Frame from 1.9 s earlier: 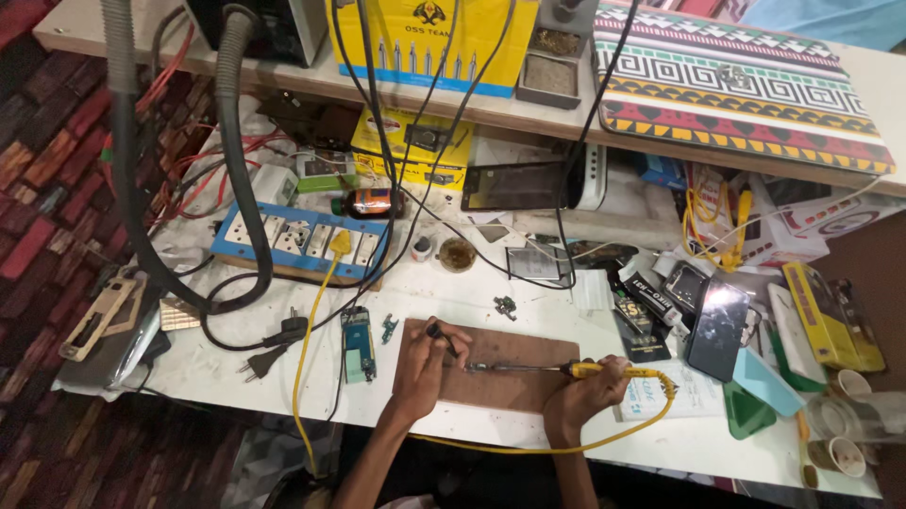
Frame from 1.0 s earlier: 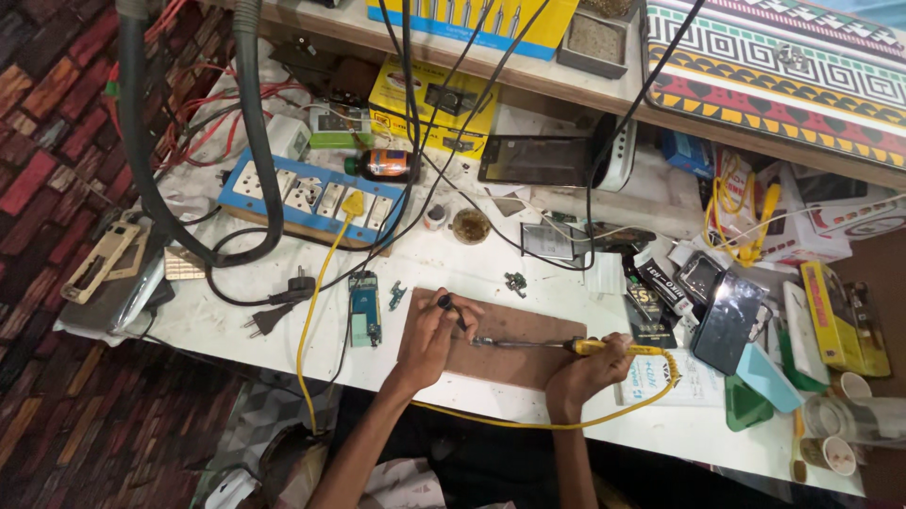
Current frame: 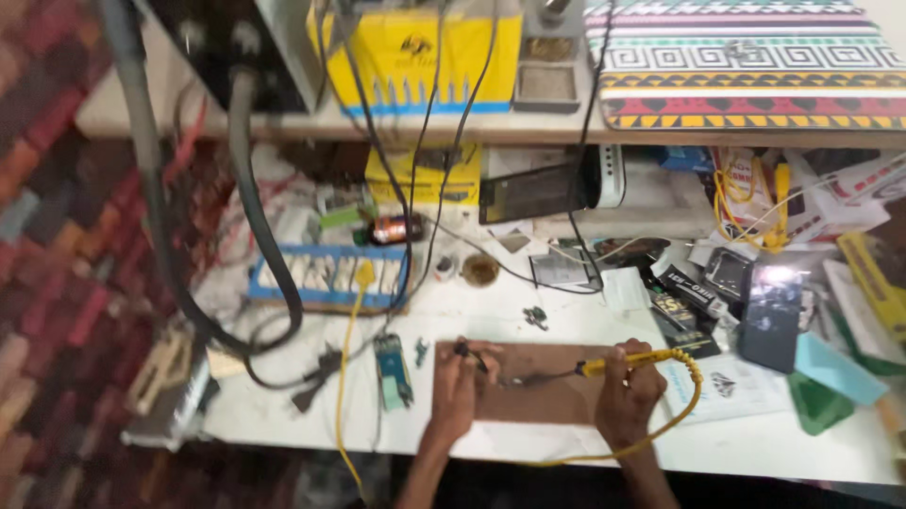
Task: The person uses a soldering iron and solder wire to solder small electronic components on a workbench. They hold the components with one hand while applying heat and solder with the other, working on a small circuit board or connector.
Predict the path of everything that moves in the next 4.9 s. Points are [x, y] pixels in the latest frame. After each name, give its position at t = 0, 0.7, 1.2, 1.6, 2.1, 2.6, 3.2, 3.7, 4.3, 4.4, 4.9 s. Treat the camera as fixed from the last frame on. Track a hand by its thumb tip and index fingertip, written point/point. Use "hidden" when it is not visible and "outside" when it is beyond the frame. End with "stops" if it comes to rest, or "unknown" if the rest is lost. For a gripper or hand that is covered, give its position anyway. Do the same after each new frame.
yellow soldering iron: [587, 368] [586, 391] [600, 376] [555, 295] [545, 297] [529, 304] [532, 298] [538, 297] [621, 335] [631, 355] [616, 389]
small black screwdriver: [473, 358] [489, 365] [488, 369] [481, 371] [488, 369] [489, 365] [486, 362] [484, 366] stops
left hand: [471, 352]/[497, 352] [490, 355]/[512, 357] [487, 358]/[506, 358] [481, 363]/[502, 362] [487, 359]/[511, 360] [490, 357]/[509, 356] [486, 353]/[509, 355] [483, 353]/[507, 356] [484, 354]/[504, 355] [481, 356]/[503, 357] [476, 357]/[498, 355]
right hand: [618, 349]/[615, 354] [593, 393]/[601, 389] [611, 390]/[622, 384] [565, 312]/[570, 300] [560, 316]/[560, 301] [546, 316]/[546, 302] [546, 314]/[549, 299] [549, 313]/[554, 298] [664, 356]/[647, 351] [681, 373]/[657, 370] [662, 378]/[647, 384]

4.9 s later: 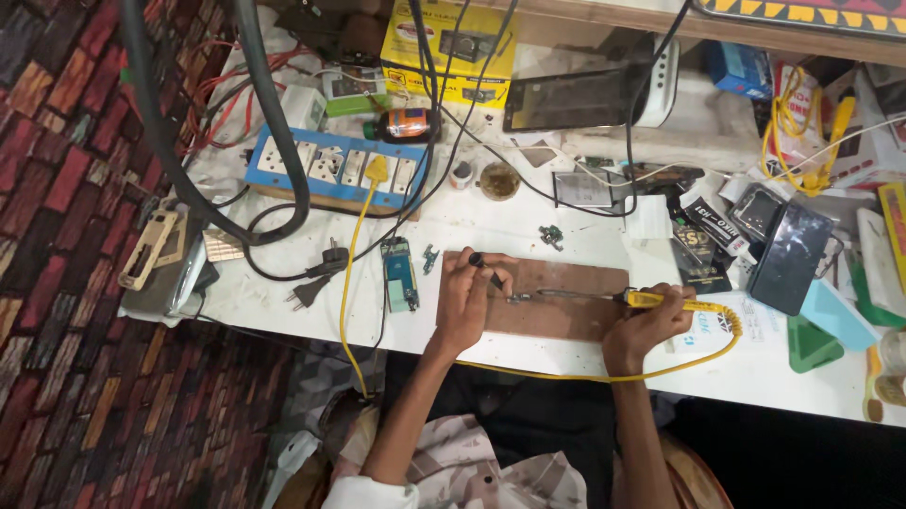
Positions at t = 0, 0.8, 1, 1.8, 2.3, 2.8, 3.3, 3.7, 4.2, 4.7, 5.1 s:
yellow soldering iron: [628, 297] [623, 293] [620, 293] [623, 296] [622, 292] [619, 296] [614, 290] [598, 293] [581, 284] [577, 284] [580, 275]
left hand: [490, 263]/[512, 261] [488, 259]/[509, 261] [488, 258]/[507, 260] [486, 260]/[509, 263] [483, 258]/[509, 259] [480, 261]/[506, 263] [482, 262]/[507, 261] [481, 263]/[506, 271] [483, 269]/[504, 290] [487, 272]/[506, 295] [493, 273]/[515, 281]
right hand: [680, 289]/[662, 294] [671, 283]/[654, 287] [669, 283]/[649, 285] [670, 289]/[657, 286] [666, 285]/[656, 277] [667, 285]/[653, 287] [660, 278]/[654, 292] [643, 270]/[634, 291] [607, 258]/[610, 286] [597, 269]/[605, 266] [601, 247]/[607, 262]

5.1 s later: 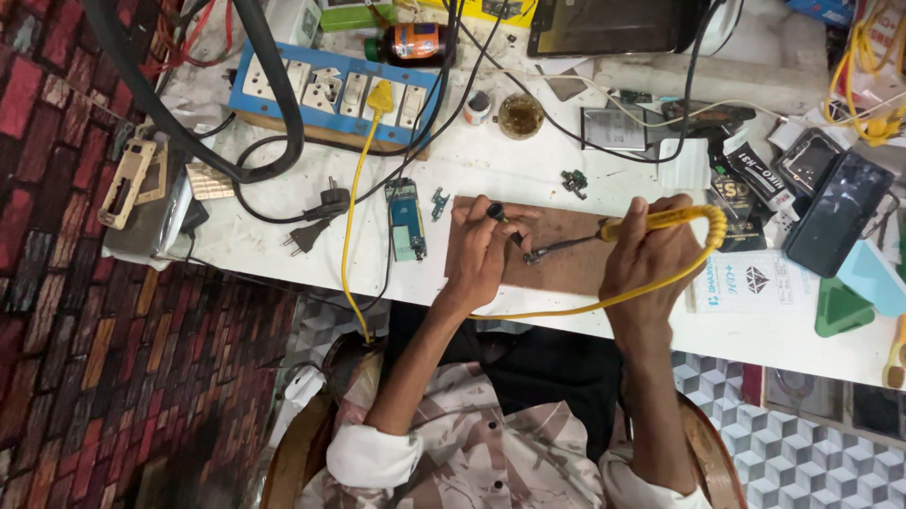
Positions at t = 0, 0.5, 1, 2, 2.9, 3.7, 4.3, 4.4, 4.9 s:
yellow soldering iron: [609, 230] [607, 233] [597, 247] [597, 238] [603, 238] [604, 235] [612, 241] [612, 240] [614, 256]
left hand: [510, 223]/[531, 232] [505, 219]/[531, 216] [504, 216]/[528, 224] [500, 213]/[519, 239] [497, 212]/[520, 226] [494, 215]/[521, 222] [497, 214]/[522, 212] stops
right hand: [638, 201]/[641, 218] [618, 208]/[632, 224] [588, 237]/[589, 239] [591, 225]/[611, 229] [587, 232]/[607, 240] [586, 228]/[627, 256] [593, 241]/[624, 248] [591, 241]/[627, 259] [604, 239]/[625, 257]

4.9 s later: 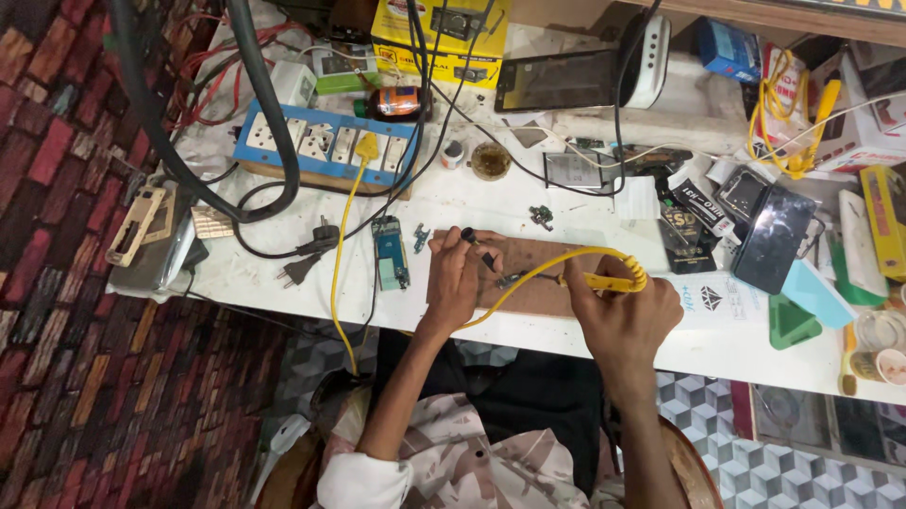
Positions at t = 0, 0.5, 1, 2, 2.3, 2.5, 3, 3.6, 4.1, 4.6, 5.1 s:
yellow soldering iron: [583, 280] [612, 249] [562, 176] [561, 184] [564, 184] [562, 185] [567, 185] [552, 190] [537, 195] [588, 200] [598, 239]
small black screwdriver: [481, 252] [481, 251] [483, 247] [469, 248] [465, 246] [485, 253] [487, 251] [460, 249] [469, 249] stops
left hand: [482, 243]/[501, 246] [482, 246]/[502, 246] [481, 240]/[501, 253] [467, 237]/[485, 234] [461, 235]/[482, 235] [477, 243]/[494, 240] [483, 245]/[503, 247] [457, 240]/[473, 238] [464, 240]/[482, 239] stops
right hand: [573, 264]/[593, 281] [623, 248]/[631, 262] [573, 191]/[574, 182] [568, 200]/[575, 181] [571, 202]/[578, 182] [567, 205]/[576, 183] [570, 204]/[579, 182] [555, 210]/[558, 189] [546, 215]/[548, 192] [594, 225]/[604, 202] [604, 265]/[613, 249]

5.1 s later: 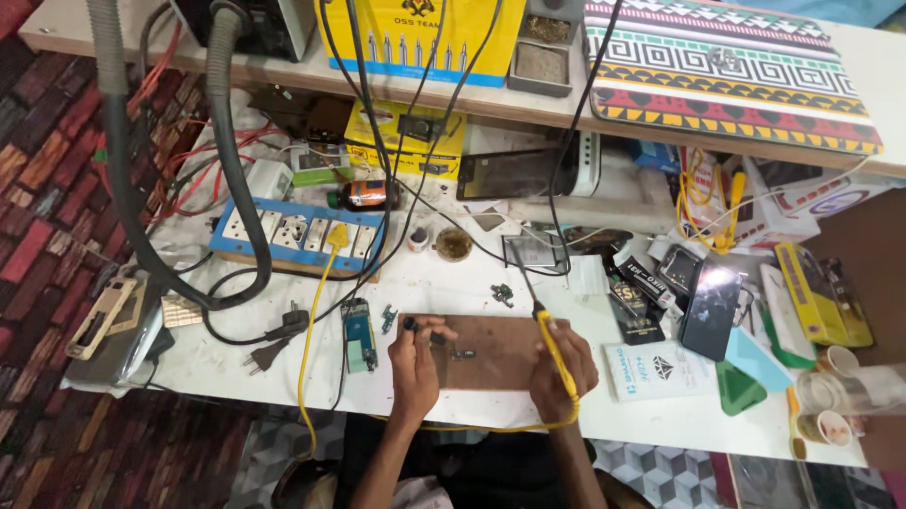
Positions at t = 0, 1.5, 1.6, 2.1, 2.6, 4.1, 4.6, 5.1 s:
yellow soldering iron: [542, 315] [554, 355] stops
left hand: [423, 326]/[439, 323] [427, 326]/[443, 334] [431, 327]/[444, 335] [429, 328]/[446, 337] [434, 329]/[446, 341] stops
right hand: [549, 340]/[556, 324] [590, 336]/[577, 346] [590, 339]/[573, 352] [588, 339]/[571, 353] [594, 342]/[575, 353] [593, 342]/[576, 350] [582, 342]/[570, 358] [584, 343]/[571, 356]

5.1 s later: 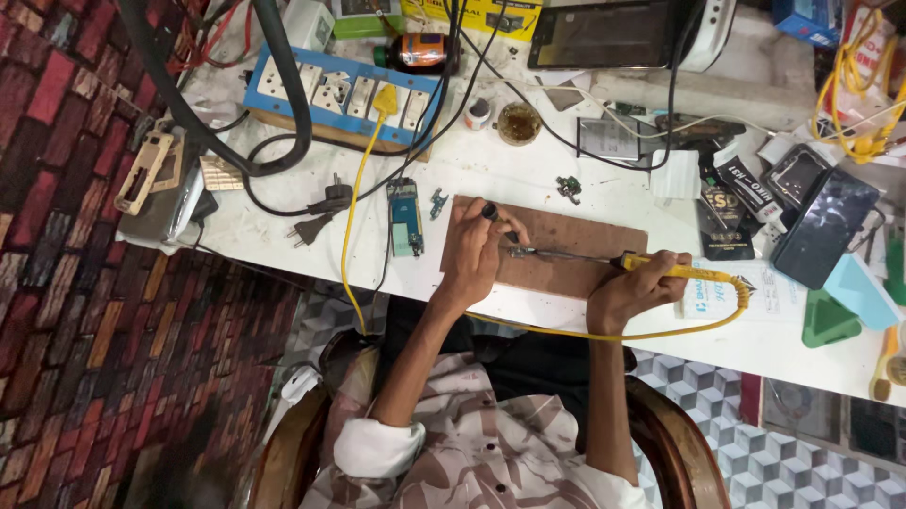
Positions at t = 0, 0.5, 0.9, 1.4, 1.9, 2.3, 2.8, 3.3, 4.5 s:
yellow soldering iron: [627, 262] [626, 258] [593, 253] [599, 255] [656, 225] [617, 159] [590, 147] [581, 148] [599, 151]
small black screwdriver: [504, 226] [504, 225] [506, 228] [515, 232] [516, 228] [508, 224] [496, 210] stops
left hand: [501, 214]/[515, 232] [502, 217]/[513, 232] [503, 220]/[514, 228] [504, 228]/[522, 233] [513, 220]/[526, 239] [506, 212]/[525, 225] [489, 198]/[508, 204] [501, 198]/[522, 209] [486, 186]/[510, 195]
right hand: [672, 253]/[651, 265] [672, 247]/[652, 266] [622, 233]/[619, 253] [605, 243]/[608, 230] [675, 242]/[683, 243] [622, 179]/[632, 162] [594, 168]/[601, 147] [582, 165]/[591, 148] [601, 172]/[610, 150]

